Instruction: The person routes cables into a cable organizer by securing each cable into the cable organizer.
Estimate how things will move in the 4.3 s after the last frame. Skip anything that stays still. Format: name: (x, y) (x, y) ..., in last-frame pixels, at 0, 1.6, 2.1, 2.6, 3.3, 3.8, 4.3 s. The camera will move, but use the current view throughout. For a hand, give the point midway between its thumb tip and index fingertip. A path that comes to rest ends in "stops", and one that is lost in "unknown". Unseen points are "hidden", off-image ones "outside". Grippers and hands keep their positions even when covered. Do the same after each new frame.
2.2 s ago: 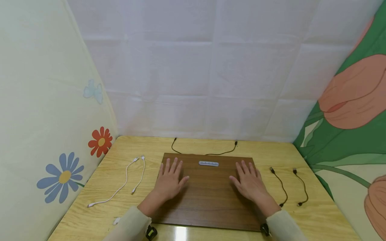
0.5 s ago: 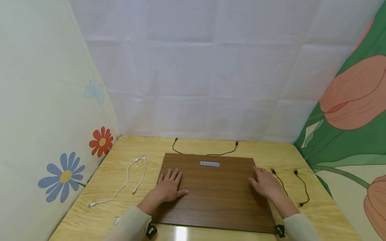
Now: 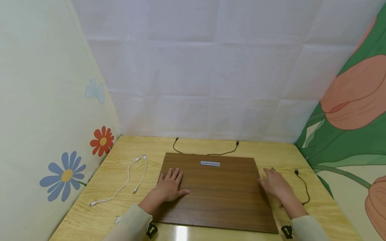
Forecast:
short black USB cable: hidden (283, 183) hidden hidden (276, 170) (266, 164) (253, 164)
right hand: (266, 175) (286, 188) unknown

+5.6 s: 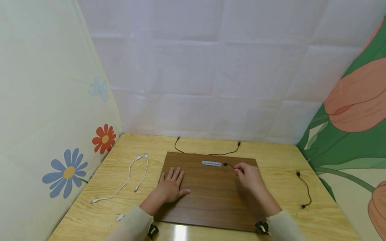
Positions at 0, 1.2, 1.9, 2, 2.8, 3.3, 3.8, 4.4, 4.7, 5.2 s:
short black USB cable: (234, 168) (223, 168) (217, 169) (216, 169) (209, 175) (207, 178) (207, 175) (205, 176) stops
left hand: (188, 182) (188, 183) (195, 177) (199, 177) (207, 172) (207, 171) (206, 165) (204, 162) stops
right hand: (238, 171) (227, 172) (220, 173) (219, 173) (212, 179) (210, 182) (210, 183) (208, 187) stops

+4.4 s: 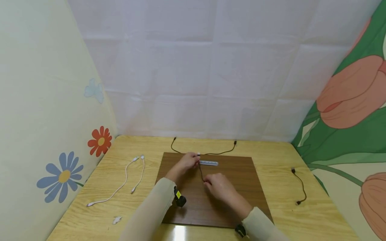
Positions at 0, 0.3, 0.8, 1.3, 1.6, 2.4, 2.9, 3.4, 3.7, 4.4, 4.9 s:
right hand: (205, 186) (205, 186) (205, 186) (205, 185) (206, 186) (208, 187) (207, 189) (204, 188) (201, 190) (197, 194) (197, 194)

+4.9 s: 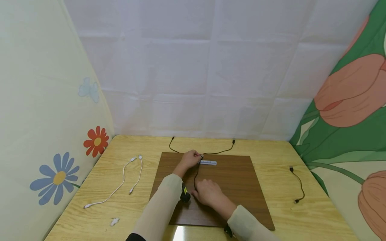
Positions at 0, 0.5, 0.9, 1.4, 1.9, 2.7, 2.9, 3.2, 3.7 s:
left hand: (202, 158) (201, 158) (199, 161) (191, 169) (188, 178) unknown
right hand: (197, 194) (197, 196) (203, 194) (218, 188) (237, 184) (265, 178) (270, 178) (278, 179) (289, 182)

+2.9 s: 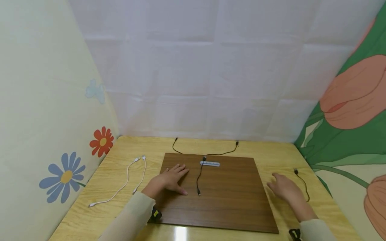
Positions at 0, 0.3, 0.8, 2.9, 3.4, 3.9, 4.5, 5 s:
short black USB cable: (306, 186) (306, 186) (306, 186) hidden (290, 174) (285, 172) (280, 170) (276, 168)
right hand: (274, 180) (282, 181) (293, 184) unknown

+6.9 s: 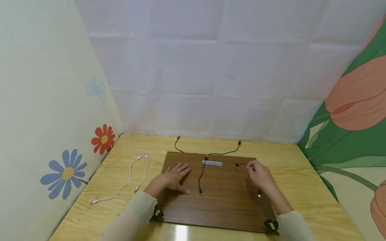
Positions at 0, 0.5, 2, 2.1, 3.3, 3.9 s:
short black USB cable: (248, 166) (241, 166) (224, 167) (223, 167) (208, 175) (206, 176)
right hand: (250, 169) (244, 169) (224, 169) (222, 170) (211, 180) (209, 186)

